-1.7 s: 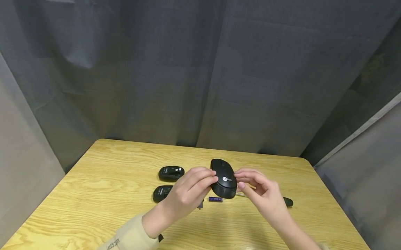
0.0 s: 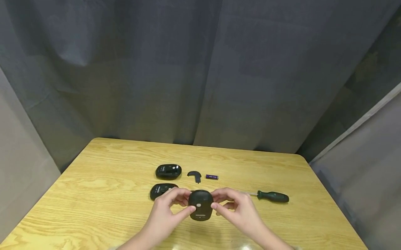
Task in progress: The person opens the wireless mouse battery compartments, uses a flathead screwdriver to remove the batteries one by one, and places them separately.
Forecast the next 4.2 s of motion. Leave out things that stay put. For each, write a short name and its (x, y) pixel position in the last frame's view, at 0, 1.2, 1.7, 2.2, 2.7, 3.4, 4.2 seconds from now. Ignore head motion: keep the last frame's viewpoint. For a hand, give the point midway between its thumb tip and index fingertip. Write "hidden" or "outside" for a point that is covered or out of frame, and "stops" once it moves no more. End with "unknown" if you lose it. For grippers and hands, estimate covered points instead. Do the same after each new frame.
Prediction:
black wireless mouse: (201, 205) (200, 215) (202, 221) (201, 223) (200, 221) (198, 221) (195, 221)
black battery cover: (202, 195) (202, 199) (205, 205) (203, 206) (202, 205) (200, 203) (199, 200)
left hand: (201, 199) (201, 201) (204, 206) (204, 210) (203, 210) (201, 209) (198, 208)
right hand: (217, 198) (213, 198) (209, 205) (207, 206) (205, 204) (208, 198) (210, 195)

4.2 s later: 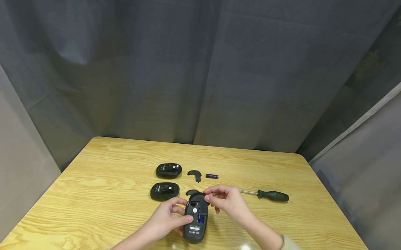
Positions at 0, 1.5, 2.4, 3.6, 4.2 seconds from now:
black wireless mouse: (195, 220) (174, 210) (174, 210) (179, 209) (186, 211)
black battery cover: (200, 199) (198, 214) (197, 220) (198, 223) (198, 223)
blue AA battery: (201, 218) (179, 204) (180, 203) (185, 203) (192, 207)
left hand: (198, 207) (177, 199) (176, 199) (181, 197) (188, 199)
right hand: (210, 194) (208, 208) (207, 213) (212, 206) (211, 200)

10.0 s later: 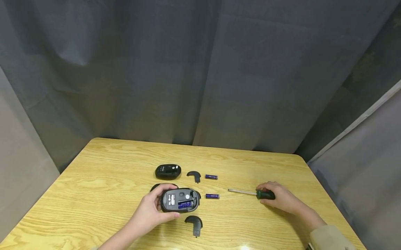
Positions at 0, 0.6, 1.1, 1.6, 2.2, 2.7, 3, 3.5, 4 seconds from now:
green-handled flathead screwdriver: (259, 194) (259, 195) (258, 192) (255, 188) (253, 183) (248, 182) (244, 185) (239, 194) (236, 198)
right hand: (262, 193) (262, 193) (261, 191) (258, 188) (256, 182) (252, 183) (248, 186) (243, 193) (240, 199)

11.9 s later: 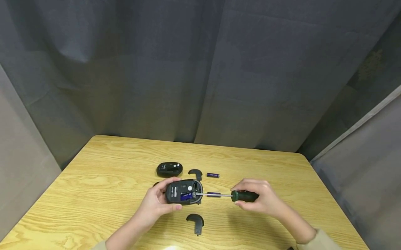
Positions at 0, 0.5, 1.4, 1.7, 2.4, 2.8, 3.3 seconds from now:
green-handled flathead screwdriver: (234, 196) (233, 196) (244, 186) (248, 184) (256, 182) stops
right hand: (239, 195) (238, 194) (248, 186) (251, 184) (260, 182) stops

